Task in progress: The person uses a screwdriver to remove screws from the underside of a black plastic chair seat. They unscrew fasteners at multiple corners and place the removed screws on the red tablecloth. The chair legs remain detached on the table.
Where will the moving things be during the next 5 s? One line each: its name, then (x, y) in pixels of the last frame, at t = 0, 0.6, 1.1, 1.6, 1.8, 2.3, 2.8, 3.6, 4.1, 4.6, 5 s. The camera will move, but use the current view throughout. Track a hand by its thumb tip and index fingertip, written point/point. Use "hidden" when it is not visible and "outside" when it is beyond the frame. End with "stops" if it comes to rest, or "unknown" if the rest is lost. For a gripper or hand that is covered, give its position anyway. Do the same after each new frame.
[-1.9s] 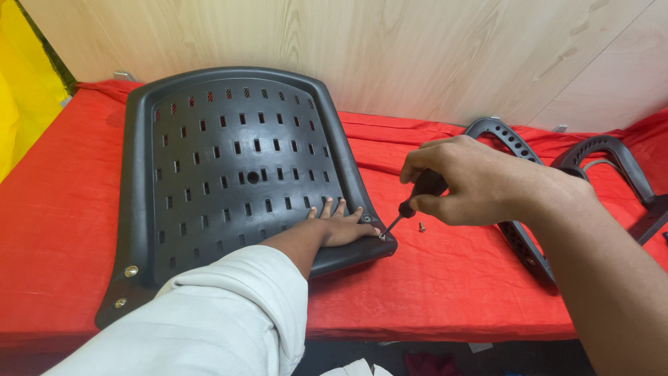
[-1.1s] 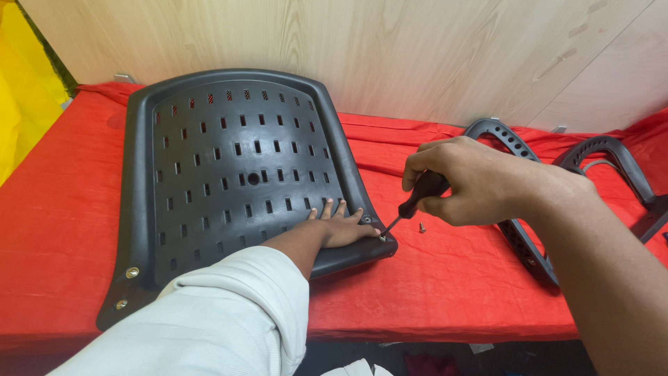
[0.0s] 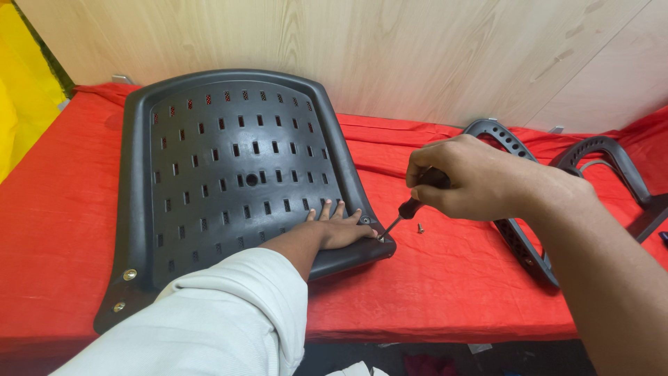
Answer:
right hand: (419, 194)/(419, 189) (415, 205)/(409, 191) (417, 202)/(413, 192) (421, 193)/(424, 190) (420, 209)/(412, 194) (432, 208)/(416, 195) (428, 204)/(417, 195) (422, 194)/(417, 190) (426, 204)/(411, 195) (424, 205)/(402, 192) (425, 204)/(403, 191)

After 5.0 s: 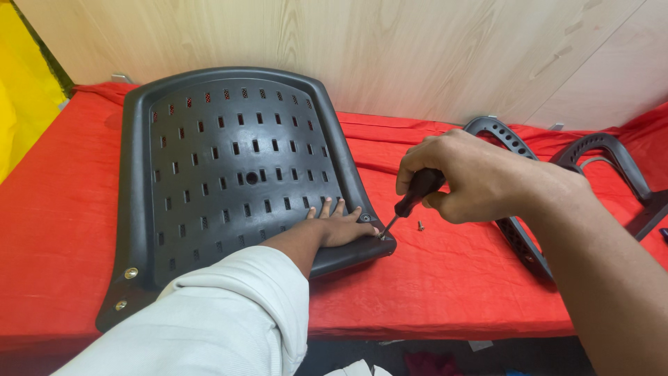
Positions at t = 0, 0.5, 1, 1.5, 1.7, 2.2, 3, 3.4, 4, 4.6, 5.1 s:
right hand: (424, 200)/(402, 188) (429, 200)/(406, 186) (414, 189)/(409, 179) (428, 199)/(406, 191) (419, 190)/(413, 182) (424, 202)/(409, 194) (428, 196)/(412, 187) (430, 196)/(416, 184) (431, 200)/(412, 187) (430, 194)/(418, 183) (431, 201)/(409, 185)

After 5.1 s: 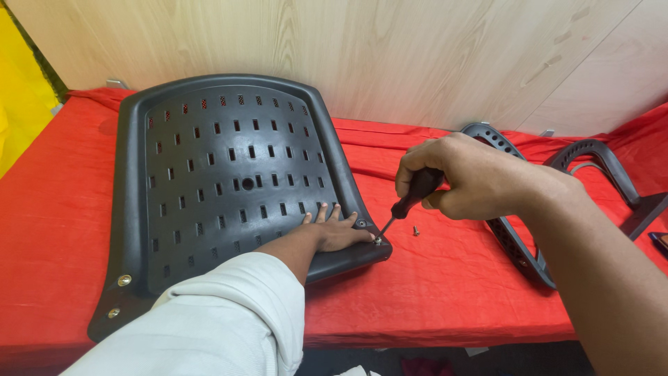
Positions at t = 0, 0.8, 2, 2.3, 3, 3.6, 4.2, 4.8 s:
black-handled screwdriver: (407, 203) (412, 201) (411, 201) (412, 203) (411, 201) (417, 198) (419, 188) (385, 232)
right hand: (426, 206)/(404, 190) (428, 203)/(406, 190) (433, 204)/(412, 190) (427, 206)/(411, 189) (424, 194)/(418, 182) (439, 194)/(426, 177) (432, 189)/(438, 181) (388, 259)/(401, 248)

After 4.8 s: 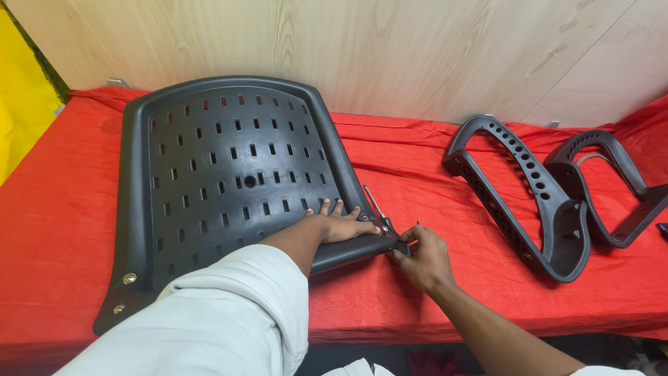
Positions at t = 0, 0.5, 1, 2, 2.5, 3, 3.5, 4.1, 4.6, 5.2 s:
black-handled screwdriver: (388, 227) (388, 228) (388, 228) (388, 228) (389, 230) (408, 189) (395, 173) (323, 229) stops
small metal screw: (384, 230) (383, 223) (394, 216) (406, 236) (414, 236) (424, 236) (424, 236) hidden hidden hidden
black perforated plastic chair seat: (244, 181) (244, 181) (244, 181) (244, 181) (244, 181) (244, 181) (244, 181) (229, 183) (232, 192) (236, 197)
right hand: (392, 253)/(405, 242) (389, 223)/(388, 220) (402, 218)/(399, 216) (408, 235)/(414, 234) (394, 247)/(402, 235) (421, 181)/(424, 184) (388, 136)/(404, 142) (311, 255)/(307, 224) (314, 251)/(309, 222) (320, 244)/(314, 223)

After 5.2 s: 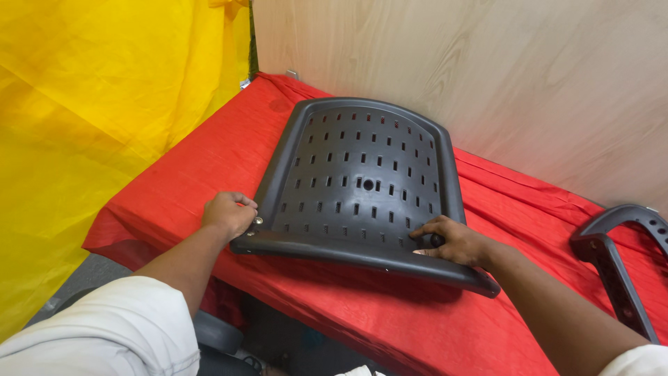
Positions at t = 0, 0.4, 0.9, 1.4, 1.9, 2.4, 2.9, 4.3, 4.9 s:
black-handled screwdriver: (429, 240) (419, 216) (350, 172) (305, 181) (269, 172) (260, 177) (248, 174) (257, 180) (254, 183)
black perforated plastic chair seat: (362, 185) (363, 182) (363, 175) (355, 173) (348, 176) stops
right hand: (415, 256)/(412, 236) (423, 235)/(409, 212) (344, 157)/(347, 124) (298, 169)/(312, 134) (269, 167)/(278, 129) (254, 172)/(260, 128) (241, 159)/(243, 130) (248, 160)/(259, 155) (271, 178)/(255, 170)

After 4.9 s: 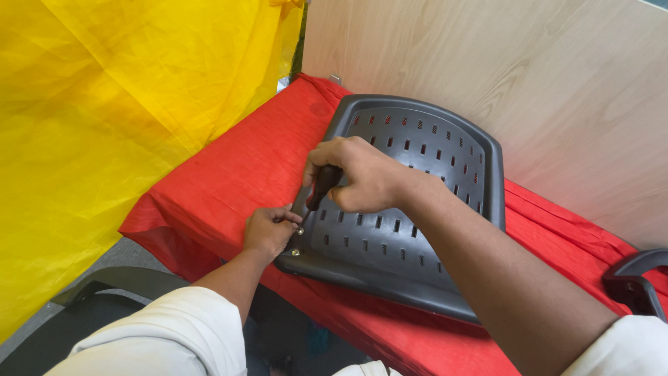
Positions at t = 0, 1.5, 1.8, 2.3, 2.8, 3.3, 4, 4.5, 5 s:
right hand: (334, 193)/(317, 183) (332, 191)/(318, 187) (319, 185)/(323, 177) (333, 187)/(318, 178) (333, 193)/(313, 185) (337, 193)/(318, 186) (337, 188)/(324, 184) (333, 194)/(316, 189) (325, 193)/(317, 180)

